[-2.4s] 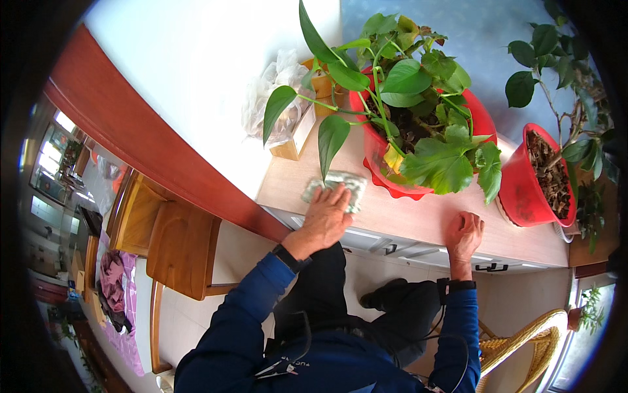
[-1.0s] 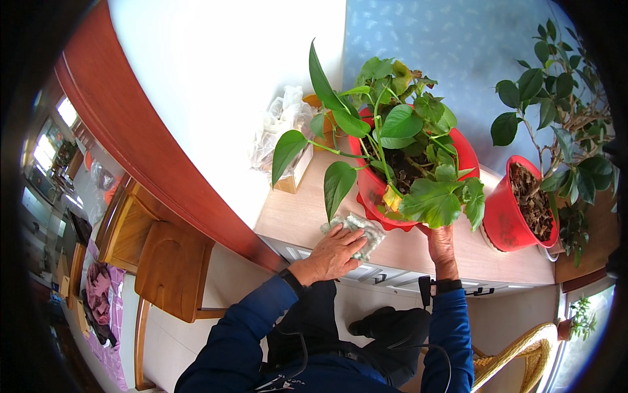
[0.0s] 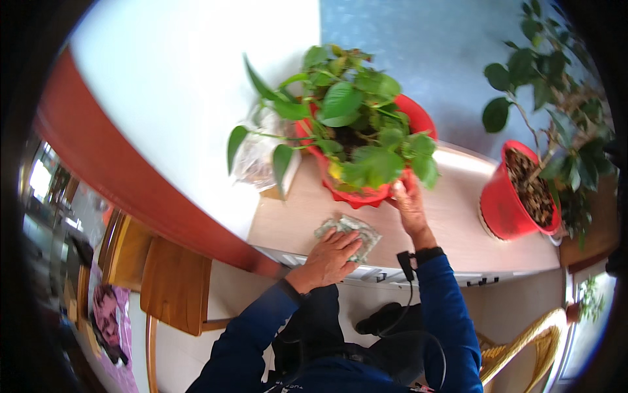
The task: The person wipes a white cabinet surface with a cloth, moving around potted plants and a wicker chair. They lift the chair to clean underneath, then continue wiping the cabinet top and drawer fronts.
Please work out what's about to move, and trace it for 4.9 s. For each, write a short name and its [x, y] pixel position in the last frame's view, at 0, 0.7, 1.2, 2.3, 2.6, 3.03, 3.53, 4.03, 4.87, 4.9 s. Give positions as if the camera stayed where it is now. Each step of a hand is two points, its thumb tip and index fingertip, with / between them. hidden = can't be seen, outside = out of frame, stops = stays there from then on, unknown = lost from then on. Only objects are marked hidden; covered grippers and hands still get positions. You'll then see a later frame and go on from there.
green and white cloth: [351, 236] [392, 232] [393, 227] [405, 180] [407, 169] [424, 210] [445, 237] [446, 235] [443, 201] [442, 199]
left hand: [353, 265]/[358, 240] [396, 261]/[402, 239] [334, 248]/[342, 237] [337, 255]/[345, 238] [337, 253]/[343, 236] [334, 248]/[340, 233] [332, 247]/[339, 231] [330, 244]/[338, 230] [333, 249]/[340, 234] [333, 250]/[340, 235]
right hand: [394, 182]/[390, 174] [406, 244]/[425, 225] [388, 240]/[394, 217] [378, 156]/[377, 143] [403, 174]/[407, 158] [418, 221]/[424, 201] [438, 246]/[450, 228] [440, 243]/[451, 226] [434, 206]/[445, 190] [434, 202]/[445, 187]

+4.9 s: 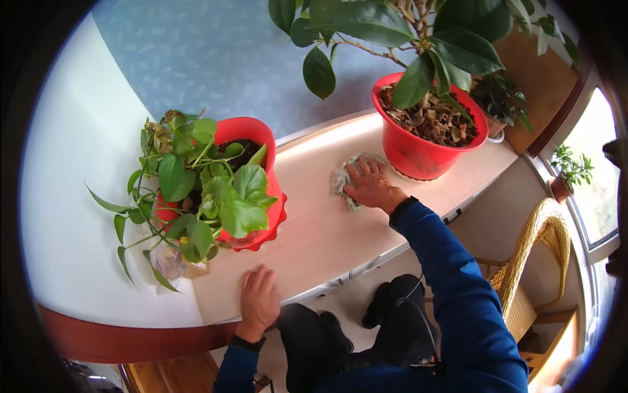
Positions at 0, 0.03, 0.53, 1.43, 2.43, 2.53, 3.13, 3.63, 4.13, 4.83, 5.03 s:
green and white cloth: [354, 178] [352, 176] [337, 148] [358, 193] [426, 198] [433, 195] [464, 163] [474, 157] [465, 165] [444, 188] [435, 194]
left hand: [274, 289]/[272, 273] [275, 290]/[272, 273] [276, 293]/[274, 277] [276, 287]/[271, 272] [269, 288]/[267, 271] [269, 288]/[267, 272] [265, 293]/[261, 275] [262, 295]/[257, 277] [267, 292]/[261, 274] [270, 287]/[268, 270] [271, 287]/[267, 269]
right hand: [347, 189]/[351, 165] [345, 185]/[350, 162] [328, 154]/[334, 136] [352, 205]/[358, 181] [428, 201]/[435, 183] [437, 196]/[444, 180] [460, 163]/[470, 153] [473, 156]/[481, 149] [462, 167]/[471, 158] [437, 192]/[448, 177] [430, 199]/[441, 183]

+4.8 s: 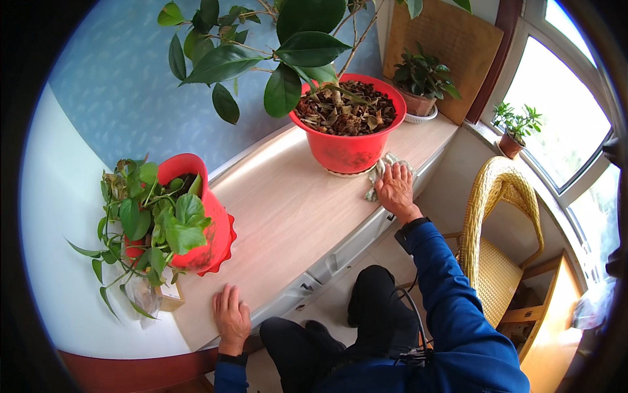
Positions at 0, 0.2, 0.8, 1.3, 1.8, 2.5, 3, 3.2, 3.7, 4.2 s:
green and white cloth: [386, 176] [378, 183] [392, 166] [391, 169] [328, 213] [324, 201] stops
left hand: [241, 304]/[235, 289] [242, 304]/[235, 288] [239, 306]/[231, 290] [239, 305]/[232, 289] [237, 297]/[226, 284] outside/[436, 334] outside/[442, 351] outside/[453, 360] outside/[455, 370] outside/[441, 365]
right hand: [379, 180]/[388, 164] [373, 189]/[382, 171] [389, 168]/[404, 156] [384, 174]/[397, 159] [321, 226]/[326, 201] [320, 208]/[322, 186] [320, 208]/[322, 184] [318, 209]/[321, 185] [316, 212]/[318, 188] [313, 212]/[318, 188]

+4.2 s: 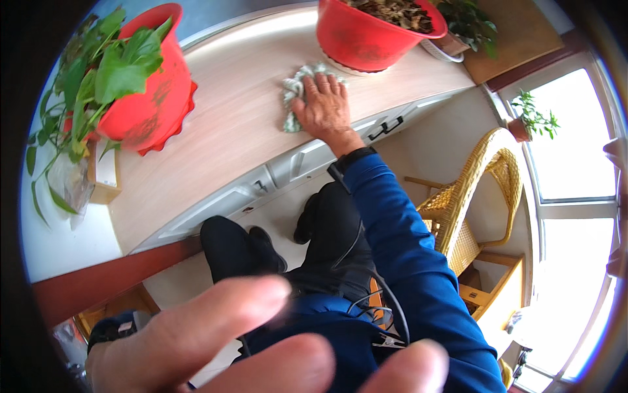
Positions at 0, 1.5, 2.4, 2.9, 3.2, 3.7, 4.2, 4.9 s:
green and white cloth: [306, 92] [308, 94] [287, 112] [194, 171] [151, 202] [134, 221] [150, 233] [291, 129]
left hand: outside/[482, 354] outside/[451, 384] [237, 244]/[231, 223] [214, 250]/[207, 236] [208, 267]/[199, 253] [206, 272]/[197, 259] [224, 274]/[216, 259] [219, 268]/[213, 254]
right hand: [294, 99]/[307, 76] [299, 99]/[311, 76] [281, 124]/[285, 96] [198, 195]/[189, 163] [159, 221]/[146, 198] [144, 231]/[129, 219] [167, 235]/[147, 228] [304, 136]/[296, 121]

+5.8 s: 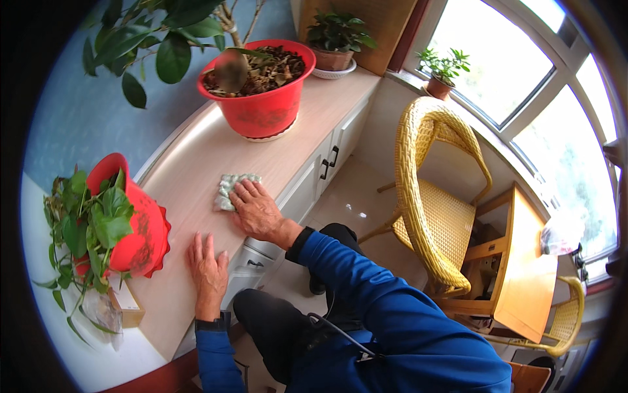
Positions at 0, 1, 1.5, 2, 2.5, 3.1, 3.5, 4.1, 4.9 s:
green and white cloth: [235, 192] [306, 127] [293, 141] [337, 98] [351, 84] [351, 90] [324, 111] [343, 98] [306, 129]
left hand: [223, 253]/[206, 234] [224, 256]/[207, 238] [222, 258]/[205, 236] [224, 260]/[206, 234] [224, 269]/[206, 243] [227, 262]/[209, 238] [226, 257]/[208, 234] [224, 260]/[207, 235] [220, 257]/[204, 233]
right hand: [235, 216]/[232, 191] [305, 136]/[308, 122] [297, 158]/[298, 139] [330, 104]/[340, 95] [348, 85]/[360, 81] [337, 97]/[349, 89] [314, 125]/[323, 110] [337, 100]/[354, 95] [303, 144]/[316, 126]

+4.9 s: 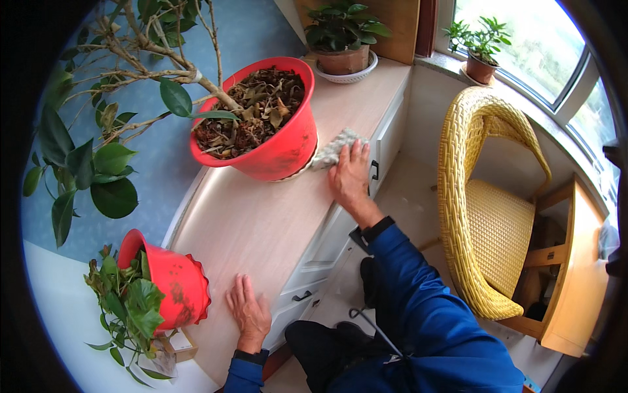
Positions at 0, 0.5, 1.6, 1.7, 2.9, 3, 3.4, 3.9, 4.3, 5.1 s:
green and white cloth: [336, 149] [332, 111] [352, 131] [353, 128] [363, 278] [417, 283] [495, 273] [487, 279] [489, 280] [479, 280]
left hand: [263, 298]/[244, 277] [266, 302]/[246, 281] [267, 291]/[249, 267] [271, 288]/[253, 262] [288, 259]/[270, 234] [325, 257]/[308, 223] [452, 215]/[423, 182] [451, 214]/[431, 176] [456, 217]/[433, 178] [441, 213]/[424, 175]
right hand: [335, 167]/[346, 144] [323, 124]/[323, 109] [351, 149]/[356, 130] [354, 144]/[359, 126] [380, 289]/[372, 267] [434, 292]/[433, 271] [500, 278]/[495, 272] [494, 284]/[490, 282] [497, 286]/[491, 284] [485, 287]/[481, 288]

